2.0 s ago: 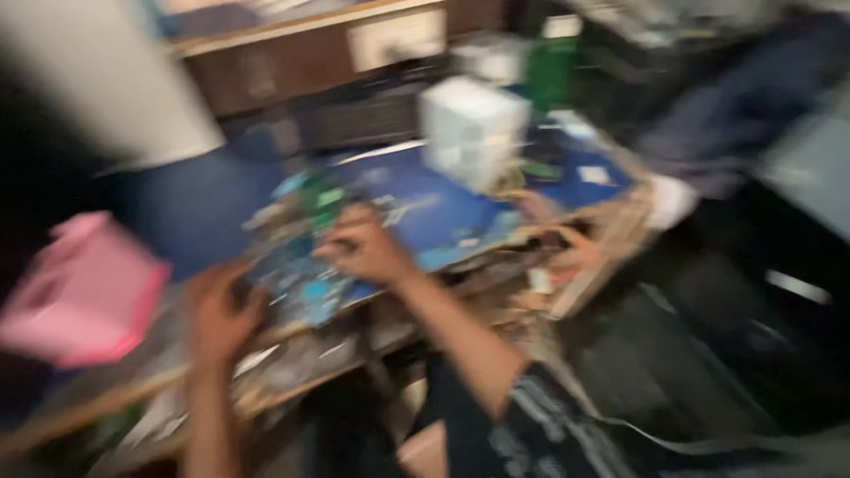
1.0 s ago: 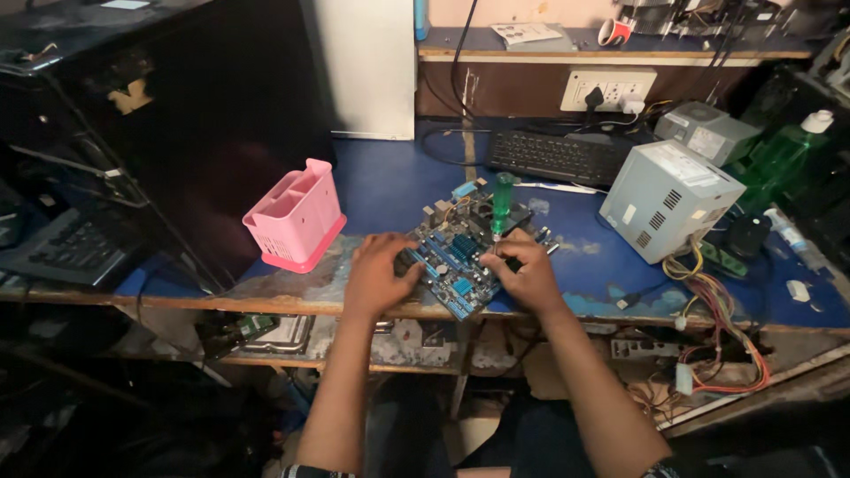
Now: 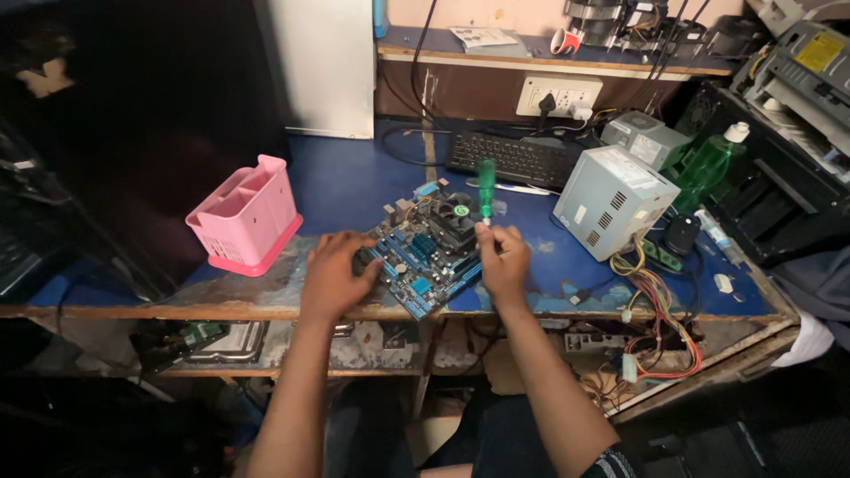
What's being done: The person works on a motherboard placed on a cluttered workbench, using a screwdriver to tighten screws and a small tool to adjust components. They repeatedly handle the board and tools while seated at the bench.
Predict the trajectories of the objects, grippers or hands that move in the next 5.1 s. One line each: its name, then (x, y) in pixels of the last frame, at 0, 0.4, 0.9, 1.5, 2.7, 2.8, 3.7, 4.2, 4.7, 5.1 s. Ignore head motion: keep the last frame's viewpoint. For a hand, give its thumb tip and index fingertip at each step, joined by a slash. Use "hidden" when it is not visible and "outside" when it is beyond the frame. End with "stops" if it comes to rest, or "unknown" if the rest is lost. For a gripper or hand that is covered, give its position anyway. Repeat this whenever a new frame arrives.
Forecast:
green-handled screwdriver: (486, 203) (515, 203) (516, 203) (519, 207) (512, 223) stops
left hand: (380, 264)/(372, 243) (395, 277)/(376, 245) (390, 271)/(376, 240) (391, 271)/(373, 242) (385, 269)/(371, 238) (384, 268)/(371, 236) (385, 257)/(374, 230) (377, 268)/(366, 241) (405, 305)/(391, 257) (411, 307)/(401, 258)
right hand: (479, 228)/(479, 245) (488, 224)/(498, 248) (492, 223)/(498, 237) (496, 223)/(500, 235) (517, 227)/(529, 212) (538, 232)/(545, 224) (687, 220)/(697, 205) (718, 235)/(732, 240) (479, 283)/(488, 263) (452, 289)/(468, 274)

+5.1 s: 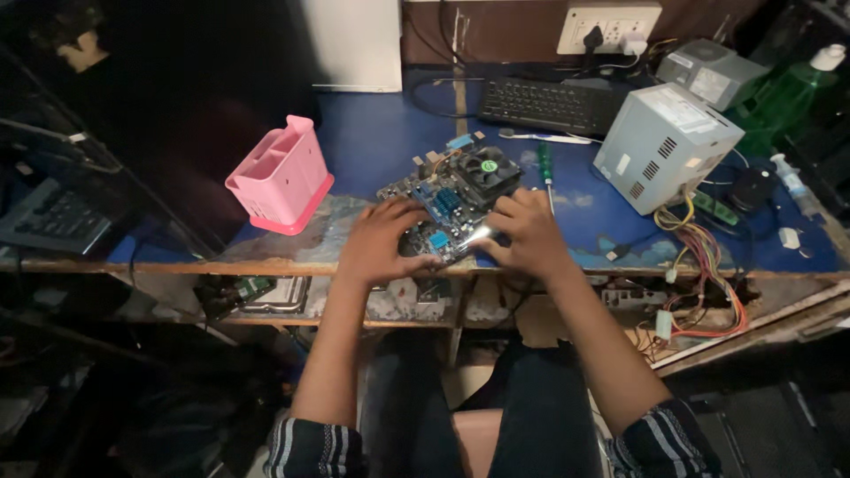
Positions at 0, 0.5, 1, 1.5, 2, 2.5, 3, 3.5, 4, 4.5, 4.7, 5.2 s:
blue and black motherboard with CPU fan: (454, 199) (451, 203) (448, 204) (446, 204) (447, 204) (439, 202) (430, 207) (432, 206) (452, 200) stops
metal tweezers with black grip: (483, 235) (481, 240) (478, 239) (477, 237) (477, 236) (482, 231) (489, 240) (509, 240) (550, 223) (544, 237) stops
left hand: (436, 265)/(426, 216) (434, 267)/(424, 219) (433, 267)/(422, 218) (431, 267)/(421, 221) (433, 266)/(423, 220) (430, 271)/(410, 223) (399, 211)/(381, 196) (396, 224)/(386, 228) (418, 239)/(412, 207) (426, 251)/(422, 228) stops
right hand: (476, 247)/(493, 231) (474, 250)/(490, 235) (470, 248)/(489, 234) (469, 249)/(486, 237) (466, 244)/(485, 233) (468, 240)/(490, 232) (472, 248)/(493, 239) (492, 243)/(515, 242) (536, 220)/(556, 229) (530, 235)/(552, 241) stops

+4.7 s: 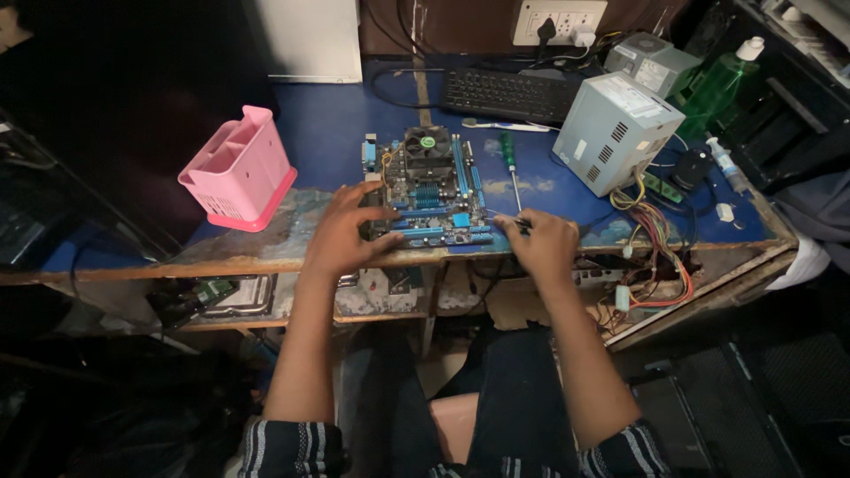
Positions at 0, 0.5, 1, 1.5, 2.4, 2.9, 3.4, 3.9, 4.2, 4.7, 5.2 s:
left hand: (399, 240)/(394, 217) (397, 242)/(392, 219) (398, 241)/(395, 220) (401, 243)/(396, 220) (394, 245)/(388, 222) (394, 249)/(388, 225) (496, 252)/(462, 200) (462, 242)/(463, 201) (463, 236)/(466, 201) (460, 246)/(465, 205) (459, 245)/(461, 204)
right hand: (495, 220)/(516, 226) (494, 216)/(516, 226) (504, 202)/(519, 216) (499, 219)/(512, 226) (499, 213)/(516, 220) (492, 220)/(510, 217) (498, 213)/(511, 214) (485, 213)/(503, 231) (488, 212)/(504, 224) (494, 208)/(496, 226) (487, 210)/(490, 227)

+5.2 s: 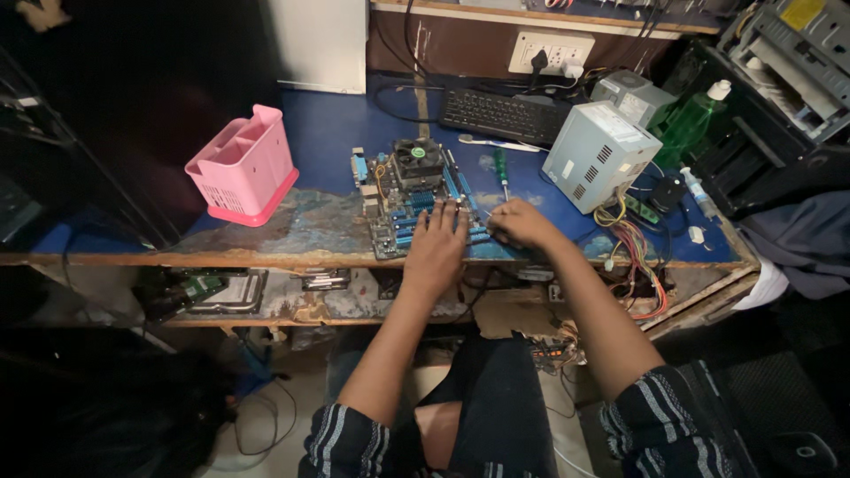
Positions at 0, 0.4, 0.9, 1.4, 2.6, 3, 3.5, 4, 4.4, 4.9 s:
blue and black motherboard with CPU fan: (418, 198) (418, 198) (423, 198) (426, 197) (435, 198) stops
metal tweezers with black grip: (494, 220) (489, 212) (501, 216) (505, 211) (503, 213) (501, 211) (507, 210) (522, 210) stops
left hand: (456, 247)/(460, 208) (454, 241)/(461, 207) (457, 242)/(465, 209) (460, 245)/(468, 208) (473, 261)/(476, 210) (471, 259)/(474, 211) (470, 257)/(475, 212) (484, 268)/(480, 215) (491, 257)/(475, 222) (487, 243)/(477, 223)
right hand: (483, 216)/(485, 232) (480, 220)/(487, 225) (490, 216)/(498, 222) (485, 212)/(489, 213) (488, 217)/(488, 210) (482, 219)/(490, 215) (490, 208)/(491, 205) (496, 211)/(495, 209) stops

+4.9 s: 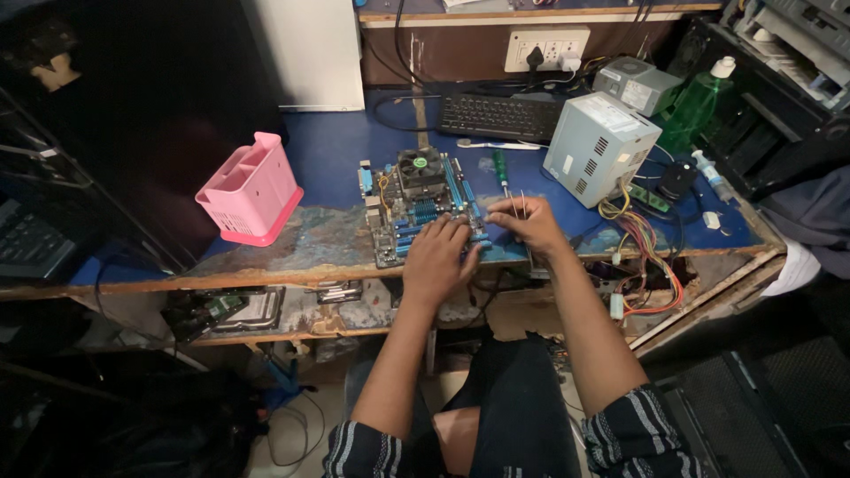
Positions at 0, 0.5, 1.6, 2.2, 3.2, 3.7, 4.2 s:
blue and black motherboard with CPU fan: (424, 206) (425, 206) (403, 187) (400, 170) (400, 183) stops
metal tweezers with black grip: (518, 208) (518, 209) (495, 213) (493, 210) (399, 174) (405, 197) (403, 195)
left hand: (477, 246)/(466, 227) (476, 247)/(476, 232) (416, 247)/(395, 220) (377, 180)/(369, 166) (375, 159)/(361, 158) (371, 155)/(351, 160) (369, 156)/(349, 159)
right hand: (493, 216)/(491, 210) (493, 212)/(489, 206) (476, 218)/(472, 213) (474, 216)/(471, 212) (390, 189)/(380, 182) (398, 204)/(391, 202) (394, 206)/(385, 205)

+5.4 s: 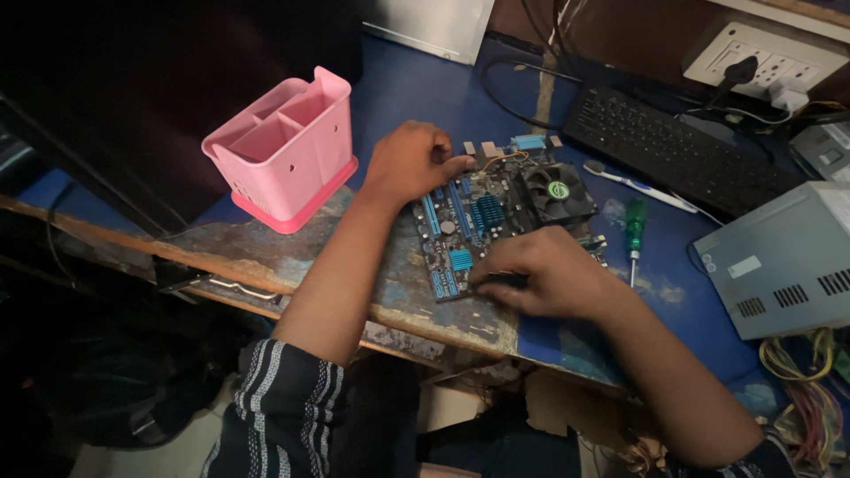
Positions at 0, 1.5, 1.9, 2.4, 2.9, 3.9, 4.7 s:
metal tweezers with black grip: (502, 279) (502, 276) (500, 277) (500, 280) (504, 282) (523, 294) (516, 290)
left hand: (471, 168)/(440, 163) (471, 169)/(437, 166) (470, 169)/(436, 166) (471, 169)/(438, 167) (472, 161)/(445, 140) outside (469, 178)/(469, 151)
right hand: (485, 296)/(474, 283) (484, 289)/(473, 282) (482, 292)/(471, 283) (484, 296)/(474, 286) (488, 298)/(478, 286) (505, 310)/(500, 303) (504, 308)/(490, 290)

